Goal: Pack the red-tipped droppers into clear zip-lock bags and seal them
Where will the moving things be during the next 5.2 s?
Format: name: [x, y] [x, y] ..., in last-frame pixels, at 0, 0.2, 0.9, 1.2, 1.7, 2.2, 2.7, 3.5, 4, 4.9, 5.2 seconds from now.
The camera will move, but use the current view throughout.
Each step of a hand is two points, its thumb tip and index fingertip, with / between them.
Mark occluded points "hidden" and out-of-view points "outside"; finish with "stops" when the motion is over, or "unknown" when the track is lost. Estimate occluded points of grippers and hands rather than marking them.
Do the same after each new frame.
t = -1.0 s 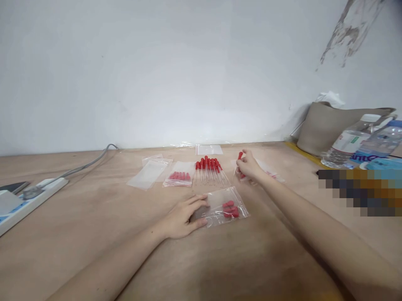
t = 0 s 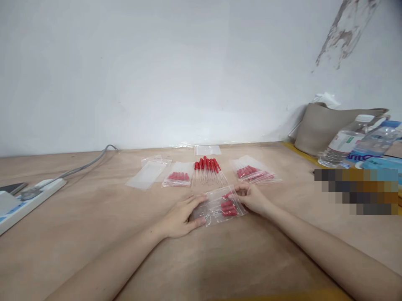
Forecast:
clear zip-lock bag: [220, 206] [220, 206] [220, 206] [219, 206] [219, 206] [218, 206] [219, 206] [219, 206] [218, 205] [186, 172] [182, 172]
red-tipped dropper: hidden hidden [221, 173] [228, 169] [251, 179] [230, 191] [229, 194] [214, 199] hidden hidden hidden
left hand: [206, 220]/[211, 198] [206, 221]/[211, 199] [205, 220]/[204, 212] [205, 220]/[204, 212] [206, 221]/[212, 205] [205, 220]/[210, 196] [205, 220]/[210, 196] [205, 220]/[210, 198] [204, 218]/[208, 197] [188, 175]/[185, 169] [183, 169]/[179, 159]
right hand: [229, 195]/[230, 195] [231, 197]/[227, 199] [221, 174]/[221, 173] [225, 174]/[225, 170] [246, 176]/[253, 166] [236, 186]/[238, 182] [235, 194]/[239, 190] [229, 193]/[225, 197] [231, 195]/[230, 200] [230, 200]/[232, 202] [233, 199]/[235, 203]

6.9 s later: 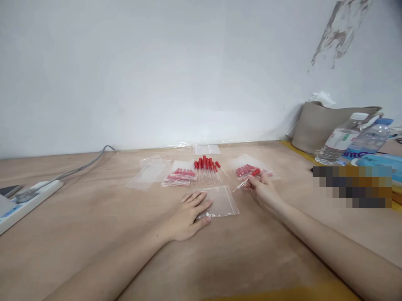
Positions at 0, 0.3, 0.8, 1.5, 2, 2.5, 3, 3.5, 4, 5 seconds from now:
red-tipped dropper: [247, 180] [240, 186] [226, 197] [222, 206] [219, 211] [219, 211] [219, 211] [219, 211] [219, 211] hidden
red-tipped dropper: [222, 171] [222, 171] [222, 171] [222, 171] [222, 171] [222, 171] [239, 168] [232, 194] [218, 205] hidden
left hand: [210, 220]/[213, 200] [210, 220]/[213, 200] [207, 213]/[213, 197] [202, 217]/[208, 200] [203, 218]/[209, 201] unknown
right hand: [247, 175]/[252, 175] [240, 182]/[247, 177] [234, 196]/[232, 193] [234, 202]/[231, 200] [233, 195]/[237, 199] [224, 171]/[225, 169] [236, 167]/[242, 155] [240, 191]/[243, 188] [236, 204]/[232, 204] [221, 168]/[216, 163]

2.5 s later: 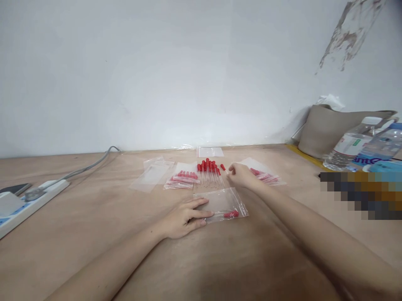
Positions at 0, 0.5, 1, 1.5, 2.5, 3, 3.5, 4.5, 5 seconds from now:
red-tipped dropper: [226, 173] [243, 173] [237, 200] [222, 212] hidden hidden hidden hidden hidden
red-tipped dropper: hidden hidden hidden hidden [226, 169] [232, 172] [251, 181] [221, 206] [220, 206]
right hand: [228, 175]/[229, 173] [240, 171]/[246, 158] [244, 197]/[248, 193] [240, 210]/[236, 209] [225, 171]/[220, 166] [229, 171]/[229, 169] [248, 177]/[257, 167] [233, 202]/[229, 206] [240, 181]/[238, 182]

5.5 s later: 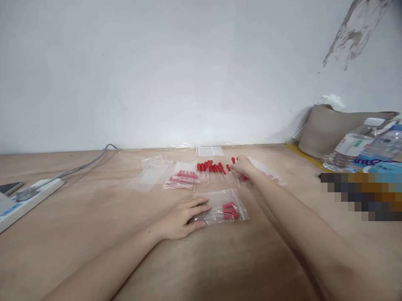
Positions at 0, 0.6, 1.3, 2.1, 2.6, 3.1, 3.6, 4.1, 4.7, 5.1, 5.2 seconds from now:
clear zip-lock bag: [221, 207] [225, 210] [221, 209] [224, 208] [225, 207] [225, 207] [225, 208] [225, 209] [241, 182] [247, 171] [247, 171]
red-tipped dropper: [236, 167] [251, 187] [221, 203] [219, 204] [219, 204] [219, 204] hidden hidden hidden hidden hidden
red-tipped dropper: [231, 174] [231, 174] [231, 174] [232, 173] [252, 183] [234, 194] [218, 201] hidden hidden hidden hidden
right hand: [230, 167]/[234, 161] [254, 180]/[256, 176] [231, 200]/[234, 198] [229, 172]/[229, 165] [255, 176]/[259, 170] [240, 190]/[242, 186] [229, 194]/[231, 196] [229, 194]/[231, 198] unknown

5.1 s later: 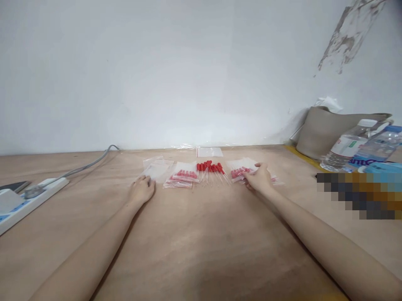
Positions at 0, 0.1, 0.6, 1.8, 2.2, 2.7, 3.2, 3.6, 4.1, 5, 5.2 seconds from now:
clear zip-lock bag: [150, 174] [150, 174] [194, 173] [216, 204] [217, 203] [217, 202] [215, 202] [215, 201] [220, 203] stops
red-tipped dropper: hidden hidden [228, 169] [243, 186] [248, 184] [228, 195] [226, 199] [218, 205] [218, 209] stops
red-tipped dropper: hidden hidden hidden hidden hidden hidden hidden hidden [224, 177] [247, 184] [238, 190]
left hand: [155, 180]/[154, 183] [154, 180]/[154, 182] [182, 183]/[187, 177] [206, 218]/[215, 205] [206, 218]/[215, 205] [206, 218]/[215, 198] [206, 216]/[214, 198] [206, 216]/[213, 200] [205, 215]/[214, 207] [204, 216]/[214, 209] [204, 216]/[213, 205]
right hand: [246, 171]/[255, 164] [247, 171]/[253, 165] [223, 172]/[225, 173] [242, 181]/[252, 177] [247, 179]/[258, 177] [237, 193]/[240, 190] [235, 201]/[238, 197] [231, 205]/[231, 207] [229, 177]/[230, 175] [247, 181]/[255, 172] [241, 185]/[248, 182]

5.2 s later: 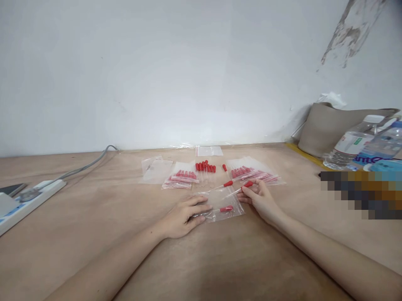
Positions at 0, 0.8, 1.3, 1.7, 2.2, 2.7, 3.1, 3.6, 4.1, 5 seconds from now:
red-tipped dropper: [239, 191] [217, 205] [218, 210] [218, 210] [218, 210] hidden hidden hidden hidden hidden
red-tipped dropper: [227, 174] [227, 174] [227, 174] [225, 173] [246, 173] [231, 196] [219, 205] stops
red-tipped dropper: [220, 187] [220, 187] [220, 187] [220, 187] [220, 187] [220, 187] [220, 187] [220, 187] [216, 186] [236, 189]
left hand: [204, 218]/[213, 207] [204, 217]/[212, 200] [204, 218]/[212, 204] [204, 219]/[212, 206] [204, 219]/[213, 205] [204, 219]/[211, 197] [204, 219]/[209, 194] [204, 220]/[207, 203] [204, 221]/[203, 213] [204, 219]/[208, 198]
right hand: [241, 186]/[249, 182] [231, 203]/[227, 203] [234, 207]/[231, 204] [226, 172]/[227, 171] [245, 167]/[247, 157] [241, 192]/[243, 189] [231, 203]/[230, 204] [228, 183]/[227, 182] [221, 187]/[221, 188] [241, 192]/[234, 193]

